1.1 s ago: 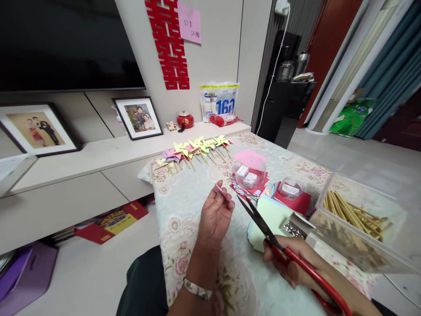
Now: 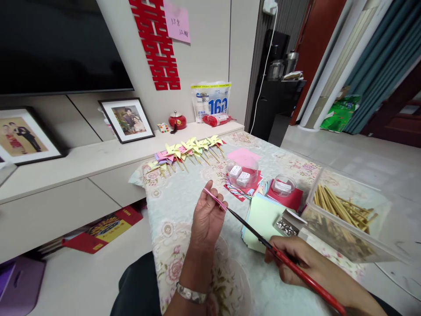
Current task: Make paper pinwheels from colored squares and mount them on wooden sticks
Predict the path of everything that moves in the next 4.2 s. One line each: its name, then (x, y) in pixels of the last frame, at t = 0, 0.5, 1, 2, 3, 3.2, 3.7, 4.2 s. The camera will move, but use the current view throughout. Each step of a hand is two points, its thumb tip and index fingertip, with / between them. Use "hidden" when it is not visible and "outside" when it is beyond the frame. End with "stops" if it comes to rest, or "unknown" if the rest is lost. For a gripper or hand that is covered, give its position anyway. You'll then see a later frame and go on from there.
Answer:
pink paper square: (215, 198) (224, 198) (223, 196) (225, 197) (224, 196) (223, 197) (216, 194) (218, 195)
left hand: (218, 196)/(211, 183) (225, 197)/(219, 185) (229, 198)/(223, 187) (228, 198)/(222, 186) (226, 198)/(221, 186) (223, 197)/(216, 185) (215, 194)/(209, 184) (218, 194)/(211, 185)
right hand: (277, 277)/(276, 272) (277, 270)/(276, 266) (271, 262)/(274, 264) (271, 264)/(276, 265) (271, 262)/(273, 265) (278, 269)/(273, 263) (274, 266)/(275, 265) (280, 269)/(283, 266)

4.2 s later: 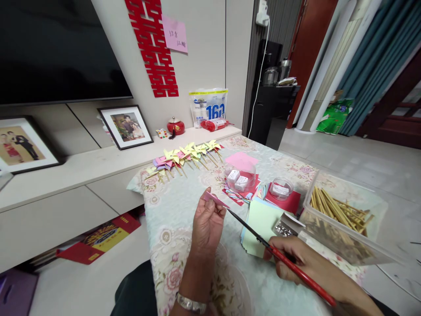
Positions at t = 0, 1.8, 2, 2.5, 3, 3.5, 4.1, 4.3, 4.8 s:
red-handled scissors: (274, 251) (250, 286) (258, 286) stops
pink paper square: (216, 200) (226, 203) (240, 209) (246, 214) (249, 208) (248, 207) (241, 204) (244, 206) (241, 206)
left hand: (216, 199)/(209, 190) (223, 199)/(220, 200) (238, 204)/(235, 205) (246, 208)/(242, 208) (247, 205)/(249, 207) (246, 205)/(249, 209) (251, 210)/(245, 205) (250, 212)/(241, 204) (247, 212)/(237, 202)
right hand: (279, 274)/(281, 271) (270, 290)/(265, 291) (259, 224)/(260, 235) (249, 204)/(255, 213) (255, 198)/(257, 207) (256, 201)/(258, 208) (257, 200)/(248, 199) (262, 197)/(249, 195) (248, 214)/(243, 201)

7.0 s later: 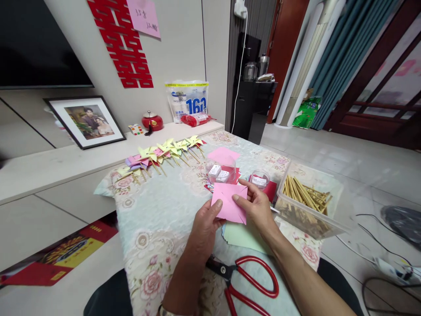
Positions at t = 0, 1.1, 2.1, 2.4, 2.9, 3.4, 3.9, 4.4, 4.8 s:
pink paper square: (229, 202) (217, 201) (213, 198) (214, 198) (217, 198) (218, 199) (213, 199) (216, 198) (219, 199)
left hand: (224, 200)/(228, 195) (223, 202)/(217, 194) (222, 202)/(219, 198) (221, 203)/(220, 201) (223, 203)/(222, 206) (222, 203)/(222, 209) (217, 201)/(215, 196) (221, 203)/(219, 198) (224, 204)/(222, 203)
right hand: (233, 196)/(238, 181) (228, 202)/(241, 173) (224, 215)/(219, 218) (226, 212)/(223, 216) (229, 206)/(228, 212) (229, 205)/(229, 212) (230, 209)/(223, 210) (227, 208)/(224, 212) (228, 204)/(229, 211)

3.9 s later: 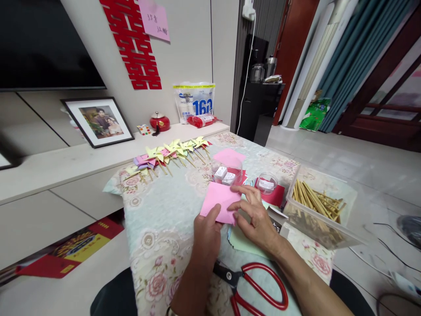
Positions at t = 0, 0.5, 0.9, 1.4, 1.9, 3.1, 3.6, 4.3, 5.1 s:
pink paper square: (220, 202) (223, 201) (226, 202) (227, 202) (228, 202) (236, 214) (239, 223) (236, 213) (236, 216)
left hand: (224, 205)/(222, 199) (229, 206)/(226, 201) (231, 207)/(228, 206) (233, 208)/(232, 208) (233, 208)/(234, 211) (236, 222)/(234, 219) (234, 229)/(236, 214) (240, 218)/(236, 206) (239, 219)/(236, 207)
right hand: (237, 213)/(230, 213) (234, 212)/(231, 216) (236, 208)/(236, 215) (237, 208)/(239, 216) (237, 207)/(239, 216) (242, 211)/(245, 180) (242, 225)/(238, 184) (239, 216)/(242, 179) (239, 216)/(242, 180)

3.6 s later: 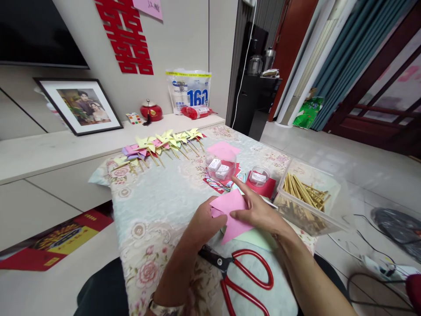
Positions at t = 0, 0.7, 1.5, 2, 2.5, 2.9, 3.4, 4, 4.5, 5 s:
pink paper square: (231, 212) (228, 203) (228, 206) (227, 205) (226, 206) (227, 205) (216, 199) (215, 199) (218, 201) (220, 203)
left hand: (225, 218)/(228, 204) (232, 208)/(229, 196) (231, 208)/(229, 198) (231, 206)/(228, 196) (230, 206)/(228, 198) (232, 206)/(230, 198) (219, 200)/(217, 193) (221, 201)/(219, 197) (224, 204)/(222, 201) (225, 207)/(223, 202)
right hand: (233, 214)/(231, 176) (231, 206)/(235, 170) (231, 206)/(235, 171) (231, 204)/(236, 172) (230, 206)/(235, 172) (229, 205)/(235, 172) (231, 202)/(226, 187) (226, 210)/(223, 213) (226, 209)/(229, 214) (228, 209)/(230, 214)

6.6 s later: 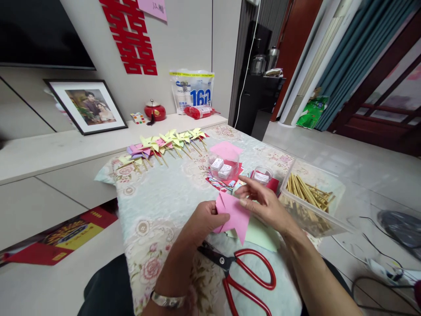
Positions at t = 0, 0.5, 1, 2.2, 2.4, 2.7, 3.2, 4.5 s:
pink paper square: (232, 214) (233, 218) (234, 217) (229, 204) (229, 203) (230, 207) (231, 212) (228, 210)
left hand: (232, 217)/(233, 216) (233, 222)/(236, 216) (236, 221)/(235, 215) (231, 203)/(232, 199) (231, 203)/(230, 201) (232, 206)/(231, 205) (233, 209)/(232, 208) (229, 210)/(231, 205)
right hand: (240, 201)/(237, 178) (239, 220)/(225, 188) (240, 221)/(226, 187) (233, 199)/(234, 179) (244, 189)/(245, 179) (234, 197)/(234, 200) (232, 202)/(235, 206) (230, 205)/(240, 176)

